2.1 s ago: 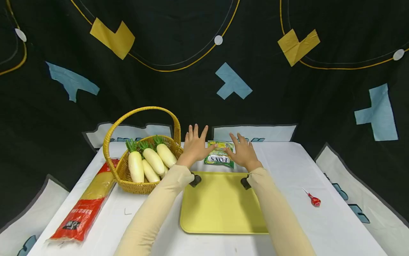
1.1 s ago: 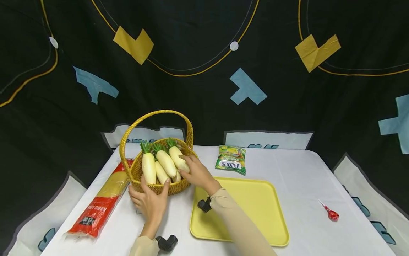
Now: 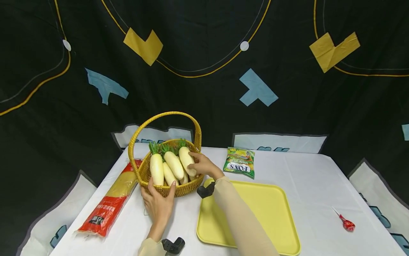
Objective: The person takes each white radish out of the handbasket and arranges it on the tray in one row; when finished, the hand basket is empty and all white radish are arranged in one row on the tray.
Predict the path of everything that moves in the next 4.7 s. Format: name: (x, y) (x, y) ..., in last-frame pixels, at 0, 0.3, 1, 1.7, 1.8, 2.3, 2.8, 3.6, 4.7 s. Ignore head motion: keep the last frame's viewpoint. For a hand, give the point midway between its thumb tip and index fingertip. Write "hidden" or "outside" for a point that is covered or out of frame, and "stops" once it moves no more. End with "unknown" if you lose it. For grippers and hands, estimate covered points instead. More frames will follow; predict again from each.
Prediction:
white radish with green top: (187, 161) (188, 159) (201, 164) (212, 192) (213, 194) (211, 207) (208, 212) (207, 217) (207, 217)
right hand: (184, 158) (187, 157) (201, 163) (211, 190) (213, 193) (209, 204) (205, 208) (206, 185) (177, 154)

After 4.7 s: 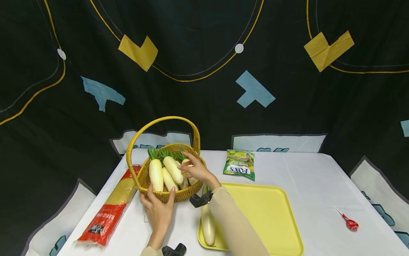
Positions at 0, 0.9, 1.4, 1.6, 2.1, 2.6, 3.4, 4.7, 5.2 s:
white radish with green top: (173, 170) (172, 170) (173, 172) (172, 172) (176, 172) (190, 171) (219, 193) (220, 214) (220, 215)
right hand: (175, 158) (171, 167) (172, 169) (173, 170) (177, 170) (193, 171) (223, 191) (221, 213) (220, 204)

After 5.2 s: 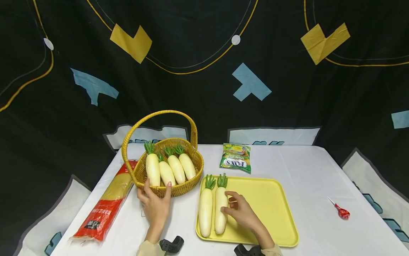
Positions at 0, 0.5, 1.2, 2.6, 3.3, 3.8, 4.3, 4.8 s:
white radish with green top: (153, 169) (153, 169) (153, 169) (153, 169) (151, 165) (143, 166) (141, 165) (146, 164)
right hand: (217, 198) (214, 183) (175, 157) (147, 168) (147, 166) (142, 165) (137, 164) (144, 158)

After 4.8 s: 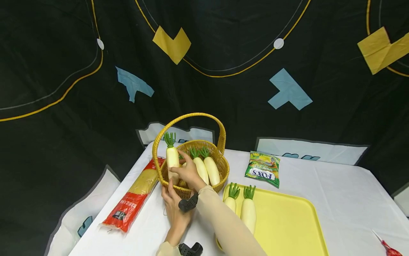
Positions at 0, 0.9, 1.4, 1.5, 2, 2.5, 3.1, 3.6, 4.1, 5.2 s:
white radish with green top: (173, 164) (210, 160) (250, 190) (256, 197) (267, 215) (267, 223) (264, 227) (264, 221) stops
right hand: (170, 157) (208, 152) (246, 179) (252, 186) (260, 202) (257, 210) (255, 207) (258, 197) (243, 162) (185, 167)

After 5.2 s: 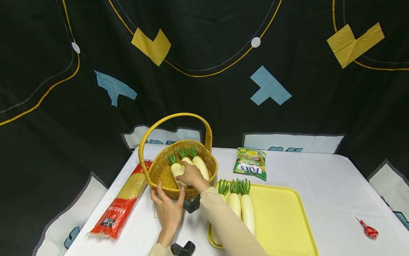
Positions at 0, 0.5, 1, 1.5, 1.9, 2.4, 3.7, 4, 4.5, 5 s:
white radish with green top: (178, 173) (176, 173) (176, 172) (175, 172) (176, 171) (179, 171) (260, 195) (262, 206) (265, 218) (265, 218)
right hand: (173, 168) (173, 174) (174, 177) (173, 179) (172, 176) (177, 168) (256, 190) (257, 200) (257, 210) (257, 208)

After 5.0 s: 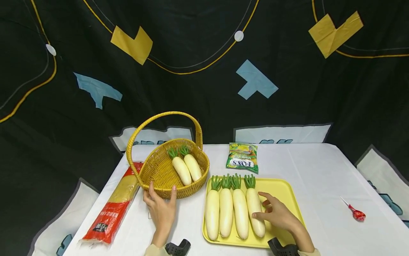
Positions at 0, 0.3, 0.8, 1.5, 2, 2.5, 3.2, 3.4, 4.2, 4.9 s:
white radish with green top: (181, 171) (181, 171) (181, 171) (181, 171) (181, 171) (174, 167) (170, 167) (169, 168) (182, 160) (248, 180)
right hand: (250, 202) (251, 198) (244, 179) (191, 158) (176, 166) (175, 169) (172, 171) (173, 167) (191, 161) (248, 181)

